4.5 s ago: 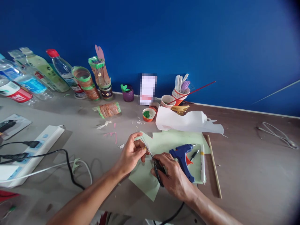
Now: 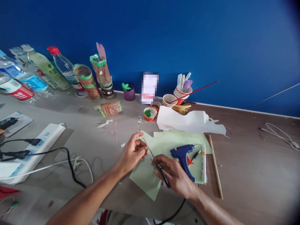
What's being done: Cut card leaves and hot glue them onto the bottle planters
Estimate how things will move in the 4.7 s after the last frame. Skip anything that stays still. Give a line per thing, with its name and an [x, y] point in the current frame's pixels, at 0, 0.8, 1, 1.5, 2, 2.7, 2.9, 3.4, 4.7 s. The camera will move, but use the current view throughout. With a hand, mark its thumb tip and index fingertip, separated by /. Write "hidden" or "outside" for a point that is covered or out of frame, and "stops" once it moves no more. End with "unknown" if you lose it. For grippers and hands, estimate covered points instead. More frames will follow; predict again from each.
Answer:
left hand: [146, 148]/[144, 135] [146, 149]/[144, 135] [146, 148]/[144, 135] [146, 147]/[143, 135] [145, 143]/[147, 140] [150, 145]/[146, 147] [149, 148]/[148, 148] [147, 150]/[147, 150] [147, 142]/[144, 145]
right hand: [155, 171]/[154, 168] [154, 168]/[154, 168] [153, 167]/[154, 168] [153, 167]/[154, 168] [159, 163]/[157, 163] [156, 170]/[153, 162] [157, 170]/[152, 162] [157, 170]/[152, 162] [158, 164]/[156, 163]

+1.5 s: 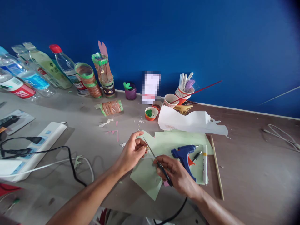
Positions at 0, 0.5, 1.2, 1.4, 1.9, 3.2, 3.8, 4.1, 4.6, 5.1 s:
left hand: [147, 147]/[144, 135] [146, 143]/[148, 140] [151, 145]/[147, 146] [151, 148]/[149, 148] [148, 150]/[148, 150] [149, 142]/[145, 145] [150, 145]/[147, 147] stops
right hand: [155, 167]/[155, 168] [161, 163]/[158, 163] [157, 169]/[154, 162] [158, 170]/[154, 162] [158, 170]/[153, 162] [160, 164]/[157, 163] [157, 170]/[152, 161] [157, 169]/[152, 160] [156, 169]/[152, 162] [157, 167]/[154, 163]

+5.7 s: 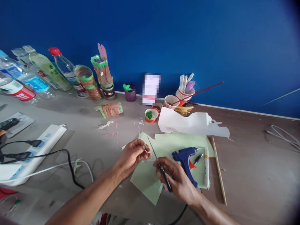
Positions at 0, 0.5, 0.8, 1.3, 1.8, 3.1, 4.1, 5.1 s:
left hand: [149, 146]/[145, 147] [149, 151]/[147, 147] [148, 151]/[147, 146] [149, 154]/[146, 146] [151, 154]/[146, 146] [147, 145]/[145, 145] [149, 149]/[147, 149] [148, 156]/[147, 157]
right hand: [157, 170]/[156, 169] [157, 170]/[157, 169] [157, 171]/[156, 171] [155, 174]/[152, 166] [155, 173]/[152, 166] [157, 166]/[156, 168] [154, 174]/[150, 166] [155, 175]/[151, 166]

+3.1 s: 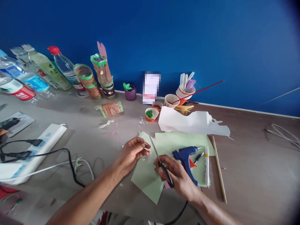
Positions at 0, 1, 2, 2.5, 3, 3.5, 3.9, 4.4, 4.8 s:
black-handled scissors: [160, 162] [155, 164] [154, 164] [155, 163] [161, 161] [160, 163] [157, 164] stops
left hand: [148, 144]/[145, 144] [149, 148]/[147, 148] [148, 155]/[147, 155] [149, 153]/[146, 155] [153, 148]/[148, 151] [152, 149]/[148, 152] [149, 153]/[148, 154] [149, 154]/[149, 156] [149, 155]/[149, 157]
right hand: [158, 165]/[156, 166] [155, 173]/[151, 165] [156, 173]/[151, 165] [156, 172]/[152, 164] [160, 166]/[158, 166] [157, 169]/[157, 168] [157, 173]/[152, 166] stops

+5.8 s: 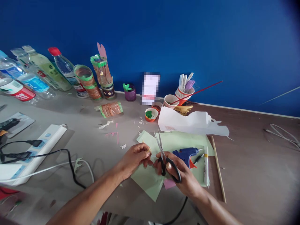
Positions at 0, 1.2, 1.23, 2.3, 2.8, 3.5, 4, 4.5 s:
black-handled scissors: [164, 158] [159, 146] [158, 146] [149, 135] stops
small light green card piece: [150, 152] [139, 139] [139, 140] [143, 144] [146, 148] stops
left hand: [152, 153]/[149, 156] [142, 140]/[141, 145] [141, 140]/[140, 144] [145, 144]/[144, 148] [146, 148]/[145, 151] [149, 147]/[148, 146] stops
right hand: [168, 163]/[157, 158] [164, 156]/[160, 146] [163, 155]/[160, 146] [155, 140]/[151, 136] [153, 149]/[149, 152] [149, 148]/[152, 151] [148, 148]/[150, 152] [147, 150]/[150, 152]

